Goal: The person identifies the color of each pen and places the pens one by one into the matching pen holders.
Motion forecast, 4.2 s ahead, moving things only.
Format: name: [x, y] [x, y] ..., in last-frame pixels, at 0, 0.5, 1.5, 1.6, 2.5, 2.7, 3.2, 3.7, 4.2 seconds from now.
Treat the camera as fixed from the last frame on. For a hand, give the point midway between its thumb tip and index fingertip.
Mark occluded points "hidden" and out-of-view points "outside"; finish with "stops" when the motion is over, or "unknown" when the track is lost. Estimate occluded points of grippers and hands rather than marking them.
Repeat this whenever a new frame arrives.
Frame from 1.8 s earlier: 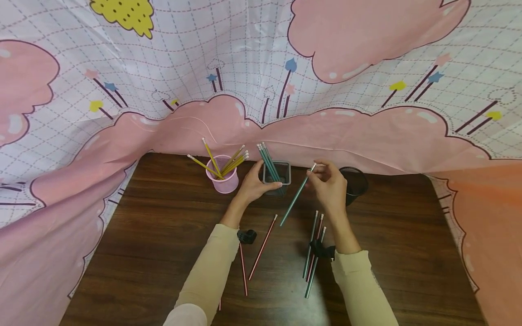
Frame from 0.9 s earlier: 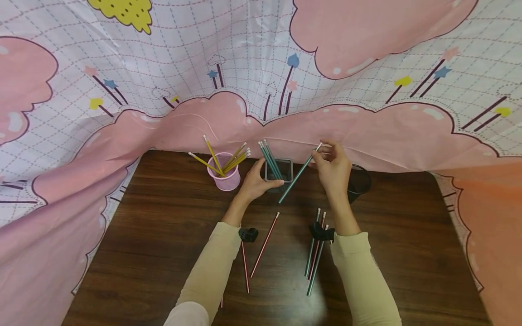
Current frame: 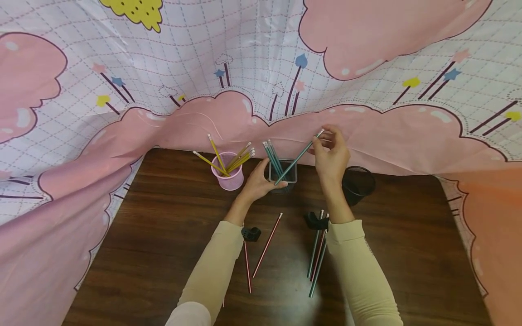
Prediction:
right hand: [320, 133] [319, 132] [318, 144] [318, 146] [324, 165] [322, 171] [323, 178] [324, 184] [324, 190]

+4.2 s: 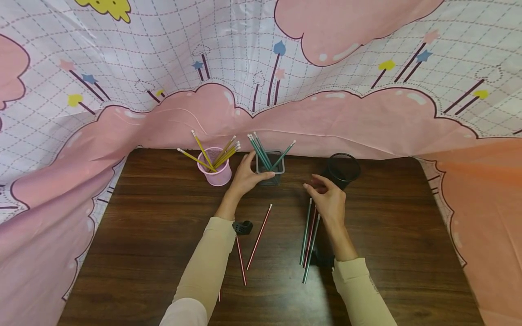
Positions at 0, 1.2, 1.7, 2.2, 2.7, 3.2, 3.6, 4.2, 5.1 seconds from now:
green pencil: [306, 232] [306, 232] [305, 232] [305, 231] [297, 225] [293, 218] [292, 208] [292, 190] [297, 159]
right hand: [311, 179] [310, 194] [309, 198] [307, 198] [306, 194] [305, 187] [306, 178] [309, 159] [315, 131]

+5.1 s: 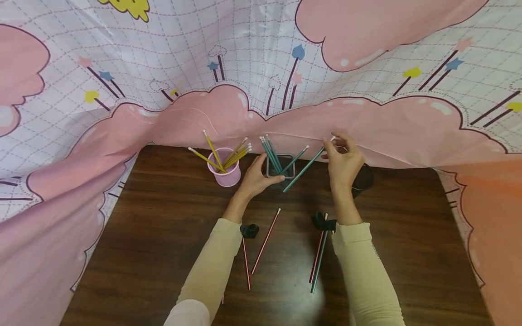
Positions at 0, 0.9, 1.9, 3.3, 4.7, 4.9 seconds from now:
green pencil: [309, 164] [309, 151] [295, 161] stops
right hand: [330, 136] [331, 123] [331, 136] [334, 170] [338, 201] [335, 209]

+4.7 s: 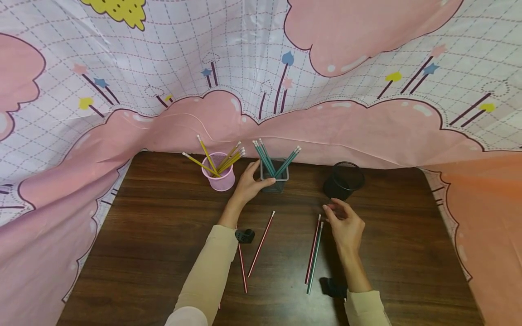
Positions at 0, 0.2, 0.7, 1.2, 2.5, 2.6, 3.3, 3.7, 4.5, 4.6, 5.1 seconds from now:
green pencil: [316, 257] [316, 257] [316, 257] [317, 259] [311, 234] [310, 231] [301, 200] [299, 195] [295, 173] [295, 168] [298, 155]
right hand: [330, 202] [328, 209] [326, 215] [324, 219] [328, 196] [327, 194] [318, 163] [318, 159] [317, 138] [317, 136] [323, 123]

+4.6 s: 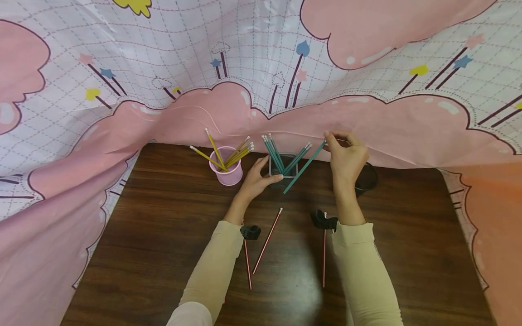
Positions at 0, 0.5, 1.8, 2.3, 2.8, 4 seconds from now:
green pencil: [306, 166] [309, 152] [298, 160] stops
left hand: [279, 164] [279, 165] [274, 165] [267, 168] [253, 179] [224, 207]
right hand: [330, 133] [338, 118] [354, 149] [360, 157] [365, 165] [363, 173]

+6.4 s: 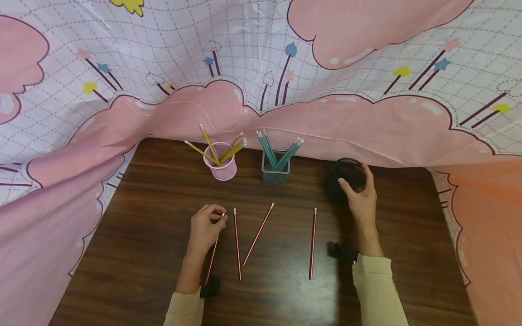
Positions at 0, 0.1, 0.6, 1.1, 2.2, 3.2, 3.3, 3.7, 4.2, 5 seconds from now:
red striped pencil: [214, 250] [218, 247] [240, 229] [255, 211] [290, 185] [314, 158] [317, 156] [321, 149] [330, 160] [337, 169]
left hand: [231, 214] [234, 212] [255, 191] [265, 176] [295, 150] [308, 127] [309, 125] [308, 123] [323, 133] [324, 134]

